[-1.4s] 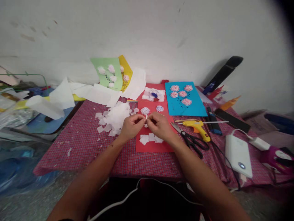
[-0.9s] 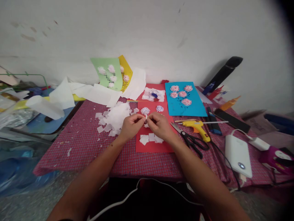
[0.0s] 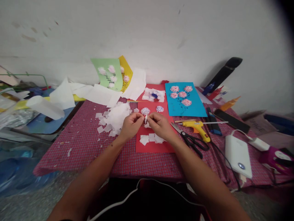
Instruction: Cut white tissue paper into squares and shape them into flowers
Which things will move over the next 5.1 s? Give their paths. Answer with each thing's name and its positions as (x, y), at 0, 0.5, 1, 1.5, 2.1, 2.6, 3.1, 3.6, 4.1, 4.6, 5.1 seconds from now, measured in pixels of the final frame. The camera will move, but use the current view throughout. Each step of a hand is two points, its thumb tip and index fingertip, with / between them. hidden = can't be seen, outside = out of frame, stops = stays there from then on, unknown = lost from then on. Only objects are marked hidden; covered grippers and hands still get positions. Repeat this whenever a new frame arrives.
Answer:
white tissue paper square: (146, 118) (146, 118) (145, 119) (146, 119) (145, 118) (143, 115) (146, 118) (139, 113) (142, 114) (146, 118) (147, 118)
white tissue paper square: hidden hidden hidden hidden hidden hidden hidden (149, 117) (148, 125) stops
left hand: (145, 118)/(144, 120) (146, 119)/(147, 118) (146, 119)/(146, 118) (146, 120)/(147, 117) (145, 119)/(146, 118) (140, 113)/(140, 113) (143, 119)/(145, 117) (137, 112)/(136, 112) (140, 113)/(138, 113) (144, 116)/(143, 116) (145, 118)/(146, 117)

